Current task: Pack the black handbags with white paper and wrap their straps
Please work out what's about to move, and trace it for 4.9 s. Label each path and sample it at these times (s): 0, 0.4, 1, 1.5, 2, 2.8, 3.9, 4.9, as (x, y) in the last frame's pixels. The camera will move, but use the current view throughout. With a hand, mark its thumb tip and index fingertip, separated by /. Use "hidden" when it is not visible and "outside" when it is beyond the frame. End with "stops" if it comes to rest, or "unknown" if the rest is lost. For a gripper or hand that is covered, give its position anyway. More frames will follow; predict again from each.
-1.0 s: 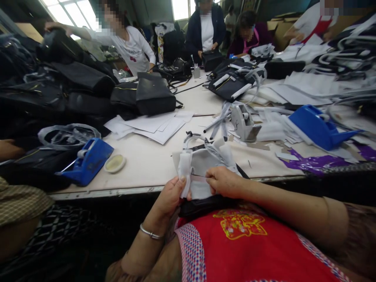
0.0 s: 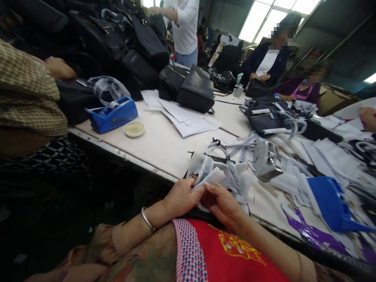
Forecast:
black flap handbag with gold clasp: (217, 185) (219, 187) (217, 188) (217, 187) (218, 186) (218, 189) (215, 191) (215, 193)
small white wrapping paper strip: (210, 180) (212, 181) (207, 179) (206, 180) (204, 178) (199, 183) (199, 185) (198, 189)
right hand: (204, 185)/(202, 184) (207, 183)/(202, 188) (216, 197)/(205, 190) (213, 199)/(202, 196) (205, 197)/(204, 191) (204, 193)/(204, 193) (205, 194)/(198, 178) (199, 183)/(204, 189)

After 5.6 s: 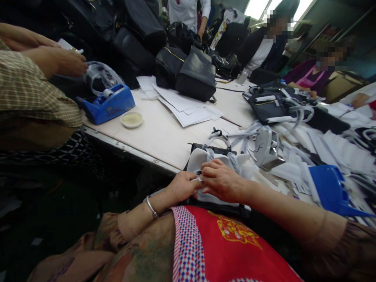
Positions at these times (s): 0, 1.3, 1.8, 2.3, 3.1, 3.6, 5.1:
black flap handbag with gold clasp: (216, 183) (221, 181) (222, 182) (220, 179) (219, 176) (220, 177) (219, 179)
small white wrapping paper strip: (199, 179) (210, 173) (210, 173) (214, 175) (211, 176) (213, 177) (210, 163)
left hand: (205, 181)/(201, 191) (208, 177)/(201, 181) (208, 176)/(201, 179) (207, 179)/(206, 183) (204, 182)/(200, 184) (203, 182)/(202, 183) (212, 175)/(205, 158)
right hand: (202, 191)/(202, 185) (283, 149)/(281, 151) (278, 160)/(277, 164) (220, 181)/(220, 189) (206, 176)/(210, 188) (206, 183)/(208, 188) (234, 172)/(237, 171)

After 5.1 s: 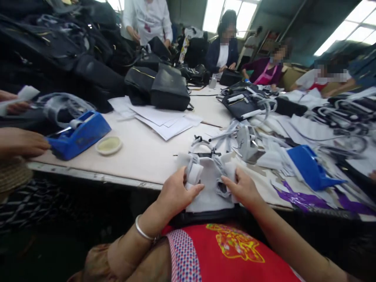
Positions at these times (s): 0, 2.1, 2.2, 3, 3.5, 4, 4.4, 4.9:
black flap handbag with gold clasp: (209, 188) (216, 175) (219, 176) (210, 177) (211, 178) (213, 178) (213, 177) (215, 180)
left hand: (200, 186)/(190, 170) (251, 226)/(246, 199) (262, 236)/(256, 207) (196, 170)/(189, 152) (212, 150)/(211, 149) (209, 147)/(206, 149) (103, 159)/(107, 163) (209, 159)/(210, 158)
right hand: (221, 177)/(225, 174) (229, 234)/(221, 225) (243, 239)/(232, 232) (219, 163)/(216, 159) (218, 158)/(214, 158) (218, 157)/(216, 157) (220, 159)/(216, 157) (220, 162)/(214, 159)

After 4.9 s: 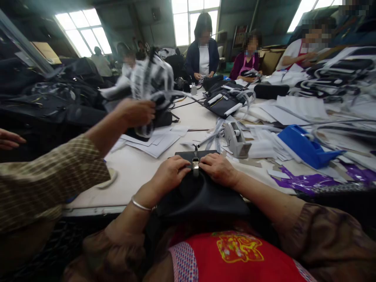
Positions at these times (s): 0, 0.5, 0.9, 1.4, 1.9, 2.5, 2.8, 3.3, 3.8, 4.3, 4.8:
left hand: (189, 169)/(191, 167) (195, 172)/(194, 175) (195, 168)/(193, 171) (191, 159)/(192, 161) (196, 168)/(195, 170) (200, 175)/(199, 180) (198, 179)/(198, 184) (197, 180)/(198, 184) stops
right hand: (203, 168)/(198, 166) (203, 170)/(201, 169) (203, 170)/(202, 171) (204, 170)/(201, 170) (204, 170)/(201, 170) (204, 170)/(199, 166) (196, 172)/(191, 168) (199, 173)/(191, 173) (199, 175)/(192, 174) (197, 176)/(192, 176) (199, 173)/(196, 174)

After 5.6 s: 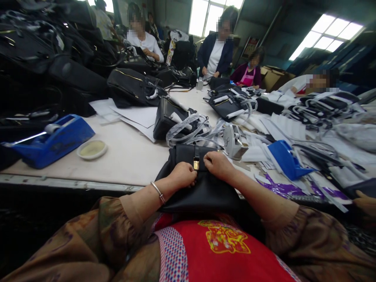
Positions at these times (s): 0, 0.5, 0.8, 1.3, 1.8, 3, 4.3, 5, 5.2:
left hand: (197, 175)/(196, 179) (197, 175)/(196, 180) (196, 175)/(196, 180) (196, 175)/(196, 180) (196, 175)/(196, 180) (197, 174)/(195, 180) (192, 165)/(192, 168) (201, 168)/(199, 170) (197, 170)/(193, 176)
right hand: (205, 160)/(205, 163) (198, 164)/(200, 165) (197, 165)/(198, 167) (202, 164)/(202, 166) (202, 172)/(203, 165) (210, 167)/(207, 168) (201, 164)/(202, 166) (207, 168)/(205, 170) (208, 169)/(205, 167)

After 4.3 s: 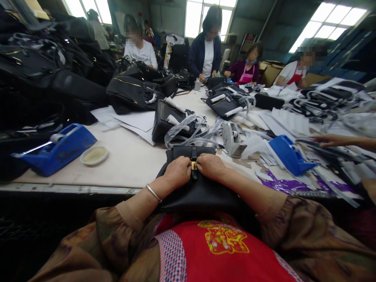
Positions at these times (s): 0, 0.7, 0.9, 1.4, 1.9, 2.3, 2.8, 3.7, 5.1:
black flap handbag with gold clasp: (197, 182) (198, 182) (200, 181) (193, 178) (195, 178) (197, 178) (195, 177) (192, 177) (192, 192)
left hand: (190, 166)/(189, 169) (198, 167)/(197, 170) (193, 170)/(190, 176) (98, 192)/(86, 185) (171, 216)/(179, 195) (188, 169)/(191, 166) (198, 159)/(196, 159) (104, 194)/(97, 193) (168, 218)/(167, 215)
right hand: (198, 164)/(200, 166) (204, 167)/(202, 170) (206, 168)/(203, 167) (203, 152)/(200, 153) (215, 138)/(216, 133) (203, 154)/(199, 156) (215, 159)/(211, 160) (215, 152)/(214, 151) (177, 151)/(179, 148)

